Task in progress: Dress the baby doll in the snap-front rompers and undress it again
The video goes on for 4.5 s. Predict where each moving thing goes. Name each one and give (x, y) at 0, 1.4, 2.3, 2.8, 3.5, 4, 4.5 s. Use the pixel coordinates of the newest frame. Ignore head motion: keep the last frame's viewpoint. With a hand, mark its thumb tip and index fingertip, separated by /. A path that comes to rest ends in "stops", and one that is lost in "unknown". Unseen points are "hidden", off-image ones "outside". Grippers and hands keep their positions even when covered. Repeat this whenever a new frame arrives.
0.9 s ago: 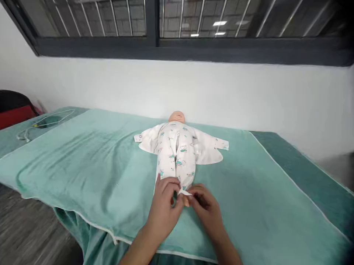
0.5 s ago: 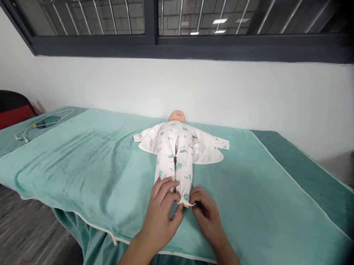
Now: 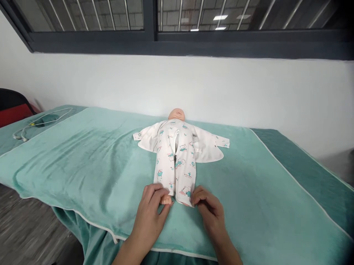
left hand: (167, 199)/(170, 192) (165, 200)/(166, 193) (163, 204)/(167, 201) (173, 142)/(175, 140) (172, 134)/(172, 136) (166, 138)/(164, 141) (166, 138)/(163, 142)
right hand: (197, 200)/(196, 207) (197, 197)/(191, 203) (200, 187)/(198, 191) (180, 138)/(184, 137) (183, 136)/(182, 136) (181, 137)/(177, 131) (179, 138)/(174, 134)

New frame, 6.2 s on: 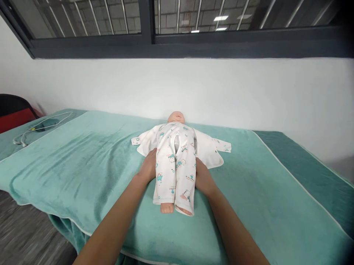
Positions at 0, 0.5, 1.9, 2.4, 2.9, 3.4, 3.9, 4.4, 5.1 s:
white printed baby pants: (176, 163) (174, 166) (174, 175) stops
white printed baby shirt: (201, 144) (201, 144) (176, 142) (176, 137) (175, 139) stops
left hand: (167, 159)/(168, 154) (157, 157)/(157, 162) (144, 148)/(139, 146) (161, 134)/(157, 137) (161, 125)/(160, 127) (174, 116)/(176, 116) (176, 122)/(178, 122) (176, 121)/(176, 123) (177, 120)/(176, 121)
right hand: (186, 166)/(181, 158) (186, 169)/(181, 167) (180, 127)/(186, 133) (180, 123)/(185, 126) (179, 128)/(190, 132) (181, 118)/(186, 125) (179, 123)/(179, 126) (180, 122)/(180, 124) (179, 121)/(178, 122)

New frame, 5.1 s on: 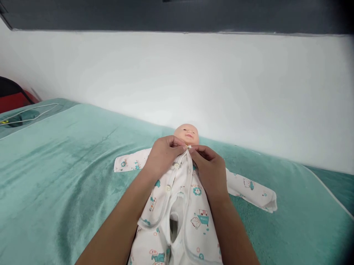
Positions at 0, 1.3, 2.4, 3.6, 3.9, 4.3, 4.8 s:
white printed baby shirt: (181, 184) (180, 184) (180, 184) (180, 184) (180, 183) (179, 184) (174, 187)
left hand: (187, 147)/(185, 148) (190, 150)/(190, 148) (184, 153)/(185, 146) (180, 147)/(190, 150) (179, 146)/(188, 150) (176, 148)/(184, 147) (174, 166)/(176, 168)
right hand: (190, 148)/(189, 149) (187, 153)/(188, 148) (195, 152)/(190, 150) (197, 154)/(189, 155) (200, 157)/(187, 155) (199, 151)/(195, 154) (184, 171)/(189, 183)

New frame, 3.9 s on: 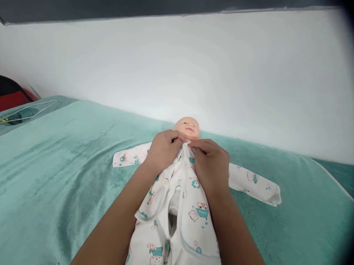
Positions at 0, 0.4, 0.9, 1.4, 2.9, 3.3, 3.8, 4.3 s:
white printed baby shirt: (180, 177) (179, 178) (173, 181) (177, 182) (180, 187) (179, 186) stops
left hand: (178, 140)/(188, 143) (175, 141)/(184, 140) (173, 159)/(175, 162) (179, 160)/(175, 163) (191, 160)/(184, 162) (188, 164)/(183, 160) (183, 164)/(180, 157) (178, 162)/(180, 158)
right hand: (201, 150)/(188, 148) (199, 143)/(196, 147) (183, 164)/(189, 177) (193, 161)/(193, 169) (191, 165)/(186, 161) (187, 168)/(184, 163) (187, 166)/(189, 165) (185, 167)/(187, 166)

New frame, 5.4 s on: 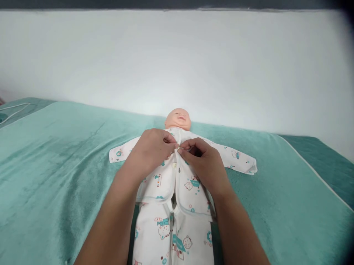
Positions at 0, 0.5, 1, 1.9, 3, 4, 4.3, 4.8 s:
left hand: (174, 146)/(176, 151) (173, 148)/(174, 154) (174, 150)/(174, 153) (174, 154)/(172, 157) (174, 167)/(173, 172) (174, 170)/(173, 172) (175, 173)/(172, 175) (176, 172)/(173, 173)
right hand: (182, 149)/(182, 150) (183, 150)/(182, 152) (183, 150)/(183, 148) (188, 143)/(189, 150) (182, 160)/(196, 174) (178, 164)/(180, 181) (177, 165)/(177, 179) (178, 165)/(180, 178)

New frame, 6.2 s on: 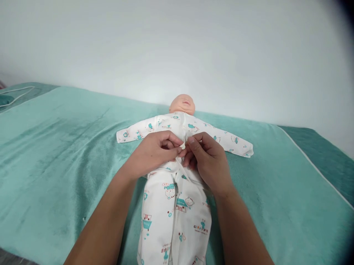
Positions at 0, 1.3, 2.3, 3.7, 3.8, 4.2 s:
left hand: (182, 150)/(181, 149) (179, 143)/(180, 146) (180, 145)/(178, 154) (154, 118)/(152, 129) stops
right hand: (189, 136)/(189, 148) (184, 142)/(184, 142) (184, 142)/(183, 143) (163, 169)/(163, 175) (164, 166)/(165, 176) (178, 168)/(166, 173)

